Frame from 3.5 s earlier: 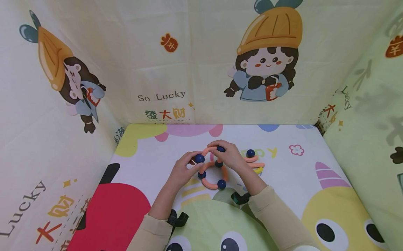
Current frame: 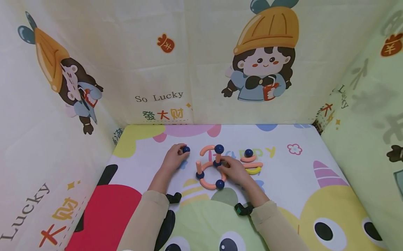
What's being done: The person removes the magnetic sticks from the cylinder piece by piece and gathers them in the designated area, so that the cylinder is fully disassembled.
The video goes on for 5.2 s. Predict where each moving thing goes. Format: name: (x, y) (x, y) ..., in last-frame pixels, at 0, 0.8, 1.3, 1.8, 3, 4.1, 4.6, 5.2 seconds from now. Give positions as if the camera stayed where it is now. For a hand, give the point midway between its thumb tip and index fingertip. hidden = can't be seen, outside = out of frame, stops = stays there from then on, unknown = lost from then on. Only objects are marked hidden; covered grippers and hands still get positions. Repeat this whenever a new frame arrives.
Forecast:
straight pink magnetic stick: (199, 167) (199, 167) (199, 167) (199, 167) (197, 165) (186, 158) stops
left hand: (187, 150) (186, 150) (186, 152) (196, 166) (199, 169) (182, 162) (180, 159) (180, 158)

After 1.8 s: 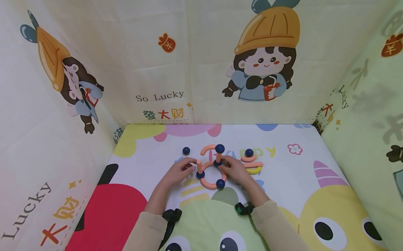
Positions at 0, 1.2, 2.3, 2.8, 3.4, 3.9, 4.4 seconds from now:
straight pink magnetic stick: (200, 167) (198, 165) (187, 157) stops
left hand: (196, 166) (200, 168) (183, 162) (181, 159) (181, 158) (183, 155) (202, 149)

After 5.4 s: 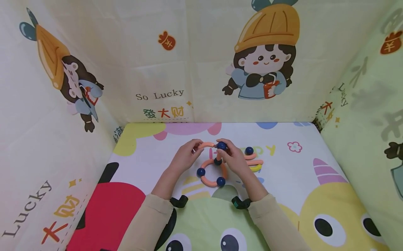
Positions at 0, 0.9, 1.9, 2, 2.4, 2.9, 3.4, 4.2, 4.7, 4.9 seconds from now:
curved pink magnetic stick: (207, 144) (186, 159) stops
dark blue magnetic ball: (222, 146) (221, 147) (221, 147) (221, 147) (221, 147) (219, 149) (212, 143) (180, 148) stops
left hand: (204, 148) (184, 161) (179, 163) (181, 160) (215, 145) (222, 150) (214, 143) (179, 147) stops
right hand: (216, 146) (216, 156) (217, 158) stops

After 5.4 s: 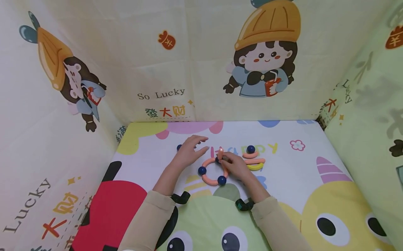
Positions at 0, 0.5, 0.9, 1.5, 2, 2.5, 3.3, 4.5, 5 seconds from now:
straight pink magnetic stick: (220, 153) (220, 153) (220, 153) (220, 153) (218, 152) (208, 153) (188, 163) (189, 163) (186, 163)
left hand: (208, 144) (224, 152) (223, 153) (222, 153) (218, 149) (203, 152) (184, 164) (187, 167) (205, 177)

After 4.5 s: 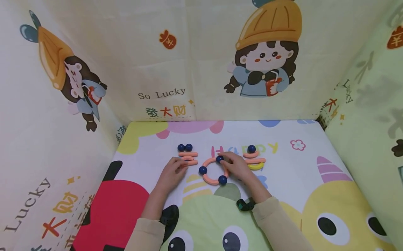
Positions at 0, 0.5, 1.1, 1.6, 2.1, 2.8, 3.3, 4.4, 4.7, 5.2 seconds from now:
curved pink magnetic stick: (210, 181) (210, 181) (212, 181) (212, 181) (211, 181) (211, 181) (211, 180) (201, 176) (189, 173) (186, 170)
left hand: (187, 167) (206, 176) (213, 183) (213, 184) (211, 185) (211, 183) (210, 182) (201, 180) (190, 177) (186, 172)
right hand: (219, 158) (221, 166) (218, 183) stops

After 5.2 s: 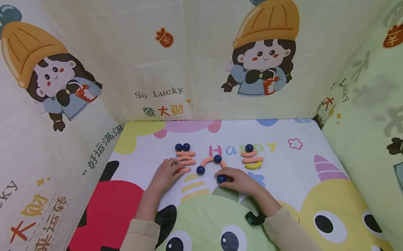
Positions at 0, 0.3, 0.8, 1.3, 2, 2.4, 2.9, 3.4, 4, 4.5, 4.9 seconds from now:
dark blue magnetic ball: (200, 170) (200, 170) (201, 170) (202, 170) (204, 169) (194, 157) (171, 145) (170, 148) stops
left hand: (184, 171) (186, 170) (203, 172) (205, 171) (207, 171) (197, 158) (173, 145) (171, 148) (171, 148) (177, 146) (201, 157)
right hand: (217, 182) (217, 182) (224, 169) stops

